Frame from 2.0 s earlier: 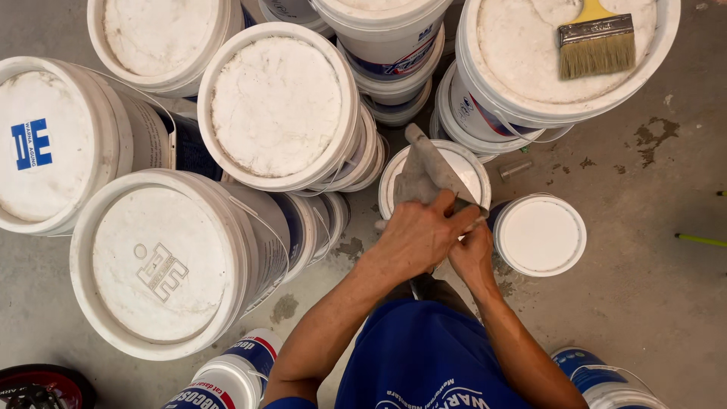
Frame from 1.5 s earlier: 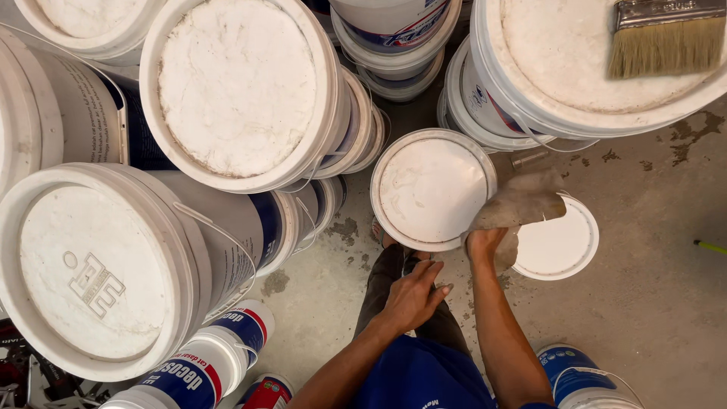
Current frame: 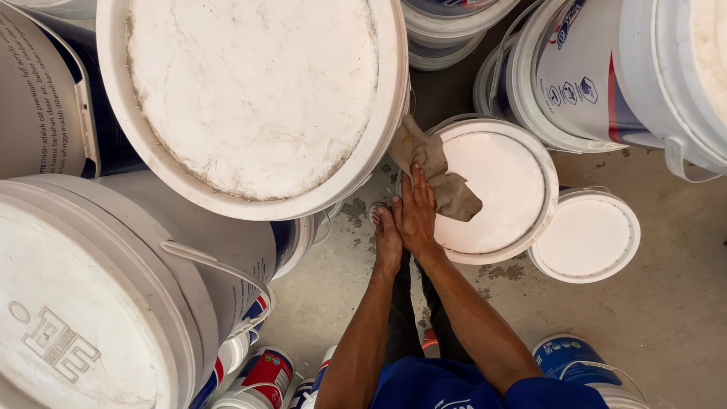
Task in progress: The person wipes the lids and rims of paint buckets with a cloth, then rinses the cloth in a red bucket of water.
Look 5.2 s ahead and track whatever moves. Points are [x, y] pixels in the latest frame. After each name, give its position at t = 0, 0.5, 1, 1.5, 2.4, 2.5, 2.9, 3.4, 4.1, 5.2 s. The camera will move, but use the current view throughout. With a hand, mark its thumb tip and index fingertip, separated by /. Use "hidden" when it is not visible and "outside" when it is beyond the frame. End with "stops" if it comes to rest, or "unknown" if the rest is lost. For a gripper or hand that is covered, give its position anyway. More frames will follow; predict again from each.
grey-brown cloth: [437, 176] [460, 167] [450, 169] [446, 194] [477, 237] [465, 234] [466, 234] [483, 248] [495, 238] [524, 235]
left hand: [382, 210]/[393, 208] [376, 211]/[400, 205] [372, 204]/[400, 206] [382, 195]/[405, 205] [403, 200]/[403, 200] [403, 199]/[403, 200] [407, 203]/[403, 201] [411, 189]/[403, 199] [411, 180]/[402, 189] [410, 180]/[405, 188]
right hand: [399, 199]/[407, 174] [433, 158]/[439, 147] [427, 161]/[431, 158] [416, 193]/[419, 189] [422, 229]/[422, 226] [418, 207]/[419, 202] [419, 219]/[420, 217] [437, 250]/[435, 247] [445, 250]/[439, 247] [480, 256]/[477, 249]

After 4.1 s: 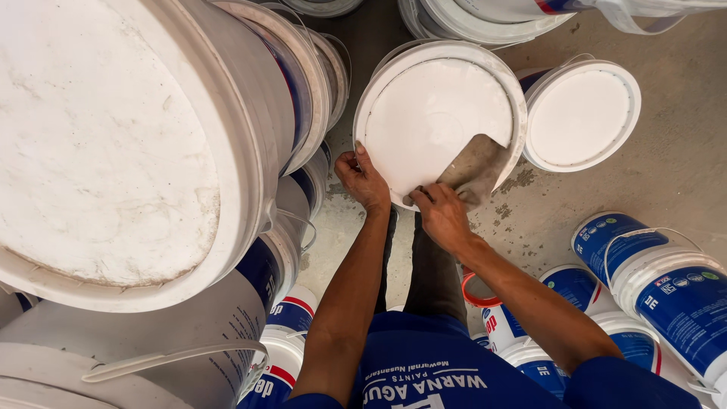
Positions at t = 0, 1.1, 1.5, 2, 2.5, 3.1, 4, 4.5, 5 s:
grey-brown cloth: [473, 170] [501, 155] [496, 170] [501, 157] [505, 140] [489, 131] [481, 111] [473, 116] [465, 98]
right hand: [425, 204]/[418, 203] [464, 196]/[457, 190] [474, 204]/[483, 190] [487, 182]/[494, 177] [449, 136]/[492, 112] [450, 123]/[500, 117] [450, 107]/[497, 94] [449, 131]/[497, 108] [445, 99]/[479, 78]

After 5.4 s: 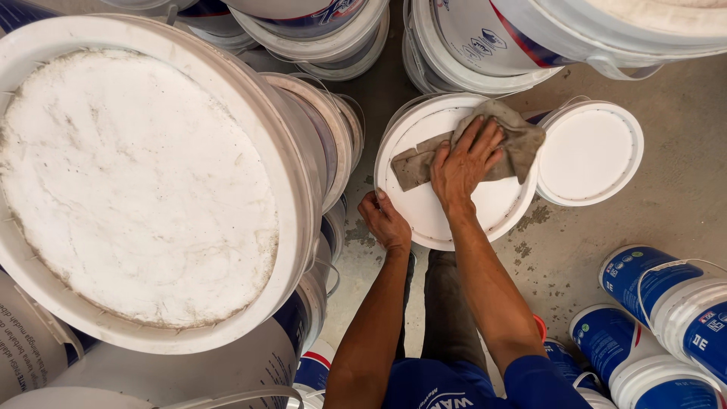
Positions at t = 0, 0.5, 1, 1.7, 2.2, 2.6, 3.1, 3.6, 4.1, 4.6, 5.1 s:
grey-brown cloth: [477, 145] [412, 160] [408, 155] [403, 180] [459, 116] [489, 175] [474, 213] [493, 186] [485, 216] [440, 229] [466, 229]
left hand: [379, 194]/[380, 199] [367, 200]/[376, 196] [364, 203]/[375, 195] [367, 200]/[361, 192] [367, 197]/[376, 202] [369, 197]/[379, 202] [367, 198]/[371, 197] [368, 199]/[373, 200] [371, 198]/[378, 202] stops
right hand: [449, 151]/[490, 127] [410, 198]/[396, 182] [406, 201]/[395, 187] [414, 216]/[401, 210] [462, 122]/[469, 93] [502, 176]/[543, 158] [484, 228]/[521, 219] [506, 179]/[524, 154] [482, 230]/[491, 233] [439, 246]/[446, 249] [470, 250]/[472, 243]

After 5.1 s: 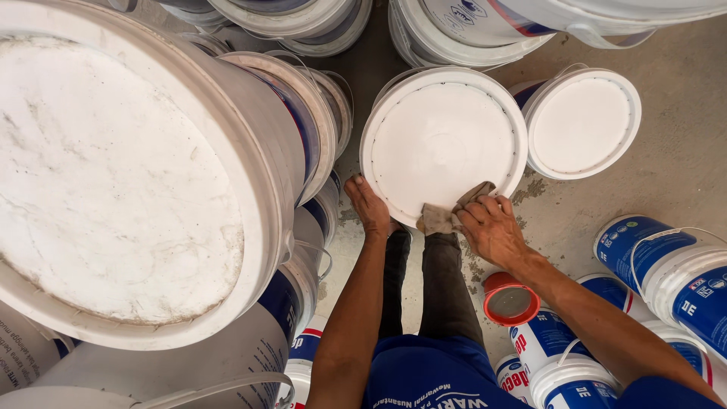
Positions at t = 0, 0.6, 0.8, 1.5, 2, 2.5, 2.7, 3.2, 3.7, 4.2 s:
grey-brown cloth: [452, 210] [374, 129] [368, 164] [357, 165] [375, 101] [411, 209] [363, 171] [488, 211] [461, 85] [491, 146]
left hand: [354, 179]/[363, 182] [330, 224]/[345, 220] [331, 229]/[344, 230] [334, 235]/[335, 234] [338, 237]/[345, 238] [336, 226]/[343, 229] [333, 226]/[341, 227] [348, 196]/[355, 196] [345, 174]/[352, 180] [344, 180]/[346, 184]
right hand: [457, 231]/[458, 224] [356, 168]/[355, 161] [359, 204]/[361, 196] [355, 194]/[360, 185] [376, 132]/[373, 123] [407, 247]/[411, 245] [373, 212]/[373, 206] [498, 234]/[499, 232] [464, 99]/[474, 72] [500, 165]/[519, 142]

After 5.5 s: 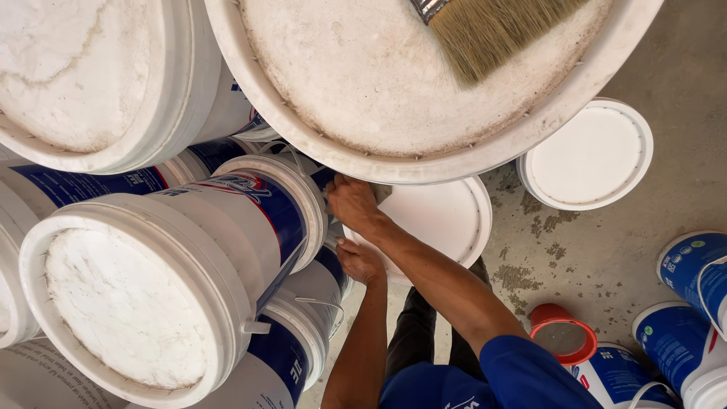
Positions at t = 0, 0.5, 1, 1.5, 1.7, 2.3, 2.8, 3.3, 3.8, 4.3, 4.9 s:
grey-brown cloth: [375, 191] [446, 189] [349, 172] [396, 180] [427, 189] [357, 177] [374, 166] [463, 243] [450, 257] [378, 186] [352, 206]
left hand: [337, 242]/[345, 245] [339, 242]/[350, 245] [340, 241]/[353, 247] [339, 240]/[353, 246] [339, 242]/[351, 247] [339, 240]/[350, 244] [339, 242]/[343, 242] [336, 245]/[339, 243] [336, 243]/[342, 242] [330, 261]/[345, 248] [347, 292]/[358, 291]
right hand: [337, 190]/[337, 193] [458, 177]/[469, 166] [366, 177]/[368, 183] [400, 174]/[397, 170] [444, 172]/[439, 160] [365, 184]/[363, 176] [381, 169]/[383, 162] [473, 246]/[488, 242] [461, 261]/[485, 251] [347, 205]/[355, 181] [347, 235]/[352, 192]

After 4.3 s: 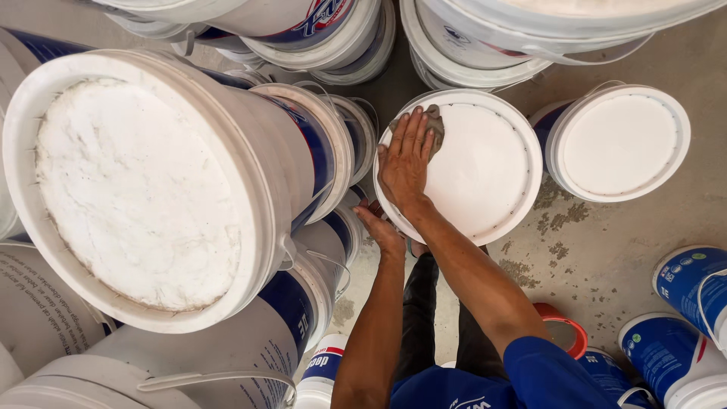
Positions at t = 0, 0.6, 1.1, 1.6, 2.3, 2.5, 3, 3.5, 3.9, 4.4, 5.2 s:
grey-brown cloth: [425, 131] [429, 133] [470, 225] [462, 127] [432, 131] [437, 173] [430, 172] [445, 125] [489, 187] [443, 223] [193, 246]
left hand: [354, 210]/[368, 202] [361, 252]/[370, 256] [361, 234]/[366, 231] [374, 218]/[378, 216] [363, 229]/[374, 227] [366, 229]/[375, 229] [375, 223]/[386, 219] [373, 236]/[384, 232] [379, 224]/[388, 220] [368, 231]/[388, 222] [376, 170]/[379, 181]
right hand: [385, 149]/[401, 121] [387, 175]/[407, 122] [470, 257]/[458, 254] [453, 164]/[442, 146] [434, 153]/[429, 125] [409, 197]/[396, 176] [413, 197]/[402, 173] [423, 156]/[422, 126] [500, 203]/[477, 193] [440, 237]/[423, 225] [461, 140]/[477, 118]

